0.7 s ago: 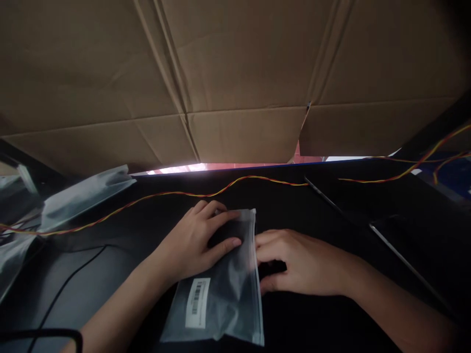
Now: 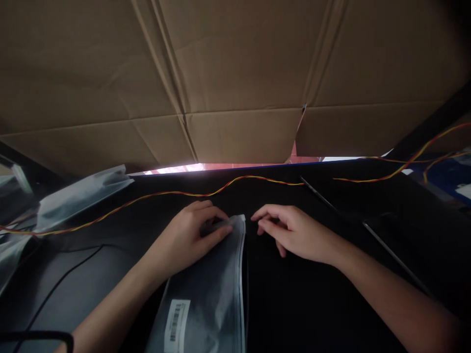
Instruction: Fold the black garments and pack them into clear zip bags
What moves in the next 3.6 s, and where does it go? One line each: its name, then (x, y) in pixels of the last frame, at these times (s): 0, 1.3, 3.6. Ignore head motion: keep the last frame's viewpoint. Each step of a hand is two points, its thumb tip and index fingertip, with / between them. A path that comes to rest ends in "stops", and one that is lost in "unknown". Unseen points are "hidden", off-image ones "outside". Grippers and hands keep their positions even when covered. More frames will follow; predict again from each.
frosted clear zip bag with barcode label: (206, 292) (215, 302) (81, 275)
black garment: (210, 286) (214, 300) hidden
left hand: (231, 227)/(229, 223) (237, 222)/(231, 237) unknown
right hand: (257, 226)/(249, 232) (235, 240)/(260, 253) (253, 235)/(270, 250)

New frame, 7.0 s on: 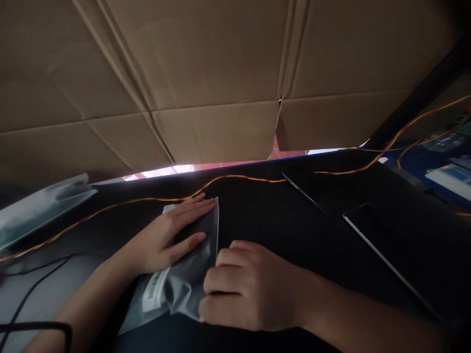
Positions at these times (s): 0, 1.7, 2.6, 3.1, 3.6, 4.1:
frosted clear zip bag with barcode label: (180, 273) (214, 271) (209, 269) (138, 280) (96, 290) (14, 309)
black garment: (188, 270) (217, 289) (216, 265) (240, 224) (245, 232) (226, 247)
left hand: (203, 234)/(217, 203) (209, 347)/(222, 331) (214, 246)/(213, 205) (155, 270)/(157, 226) unknown
right hand: (205, 306)/(209, 311) (245, 214)/(243, 216) (222, 251)/(222, 250) (264, 223)/(266, 216) (225, 263)/(223, 242) (258, 216)/(249, 192)

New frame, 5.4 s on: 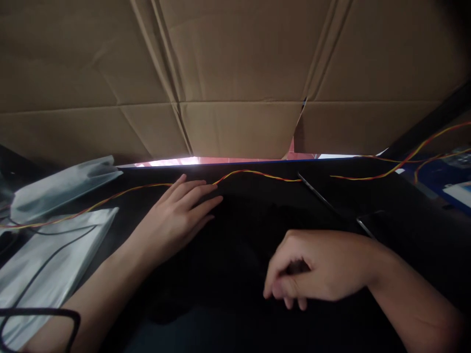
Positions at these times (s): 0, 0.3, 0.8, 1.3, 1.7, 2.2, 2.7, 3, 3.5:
black garment: (232, 250) (236, 249) (238, 243) (240, 242) (240, 241) (236, 244) (238, 258) (238, 262) (235, 263)
left hand: (210, 213)/(222, 199) (225, 240)/(233, 237) (218, 225)/(229, 204) (201, 216)/(213, 202) (208, 221)/(219, 214) (208, 323)/(211, 309) (207, 215)/(207, 217) (215, 219)/(212, 213) (208, 211)/(210, 209)
right hand: (270, 287)/(269, 300) (266, 215)/(255, 212) (268, 202)/(262, 177) (282, 219)/(293, 218) (285, 232)/(289, 232) (275, 228)/(288, 240) (271, 212)/(267, 216) (274, 211)/(272, 219) (268, 209)/(255, 192)

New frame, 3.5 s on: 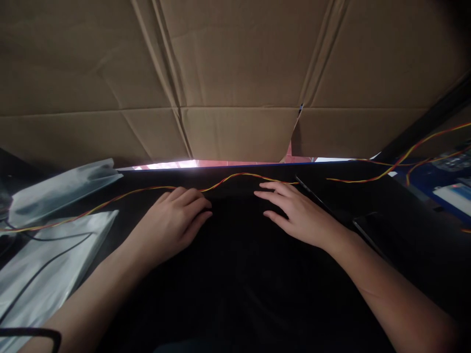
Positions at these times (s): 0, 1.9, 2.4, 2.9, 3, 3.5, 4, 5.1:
black garment: (235, 265) (238, 250) (247, 251) (249, 252) (250, 254) (236, 255) (236, 251) (214, 261)
left hand: (208, 213)/(210, 211) (182, 260)/(187, 252) (211, 251)/(206, 253) (219, 248)/(216, 250) (219, 244)/(217, 246) (219, 244)/(216, 248) (214, 231)/(213, 236) (215, 247)/(201, 252)
right hand: (267, 211)/(254, 195) (291, 249)/(299, 244) (326, 254)/(315, 231) unknown

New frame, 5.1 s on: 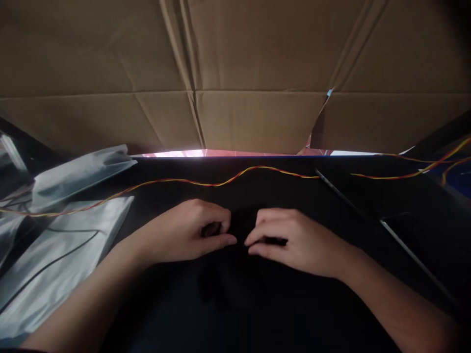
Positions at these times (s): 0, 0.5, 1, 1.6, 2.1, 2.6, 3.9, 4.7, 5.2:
frosted clear zip bag with barcode label: (68, 255) (68, 255) (121, 259) (237, 269) (220, 254) (239, 262) hidden (230, 251) (260, 245)
black garment: (235, 253) (242, 252) (241, 249) (268, 263) (268, 263) (268, 263) (274, 207) (249, 255) (240, 259)
left hand: (236, 238)/(221, 243) (144, 207)/(123, 211) unknown
right hand: (253, 247)/(249, 248) (270, 214)/(266, 219) (267, 221)/(263, 228) (264, 229)/(254, 242) (272, 221)/(263, 235) (268, 222)/(263, 237) (289, 210)/(277, 191) (251, 285)/(238, 240) (241, 280)/(237, 257)

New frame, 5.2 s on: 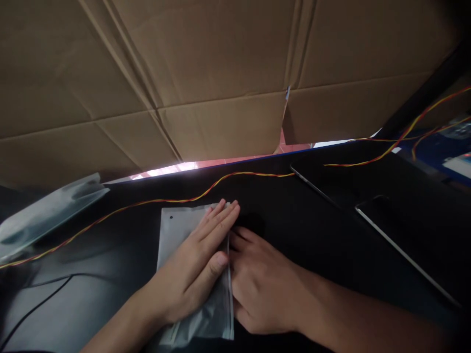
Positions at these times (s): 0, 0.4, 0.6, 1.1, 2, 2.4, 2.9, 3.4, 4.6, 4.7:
frosted clear zip bag with barcode label: (193, 277) (201, 283) (207, 280) (219, 292) (214, 292) (206, 294) (207, 301) (198, 305) (214, 303) (213, 299)
black garment: (210, 279) (211, 285) (208, 278) (218, 292) (216, 289) (211, 282) (211, 291) (206, 295) (219, 295) (219, 288)
left hand: (227, 256)/(239, 210) (233, 270)/(244, 215) (219, 325)/(236, 221) outside/(252, 228) (219, 313)/(228, 215) (226, 318)/(219, 203) (227, 335)/(226, 211) (222, 339)/(217, 202) outside/(232, 211) (231, 334)/(227, 207)
right hand: (214, 301)/(213, 275) (194, 304)/(187, 275) (214, 298)/(201, 271) (187, 315)/(182, 272) (235, 251)/(238, 249) (226, 257)/(215, 248) (226, 260)/(207, 260) (223, 263)/(193, 260) (224, 255)/(209, 253) (228, 246)/(220, 233)

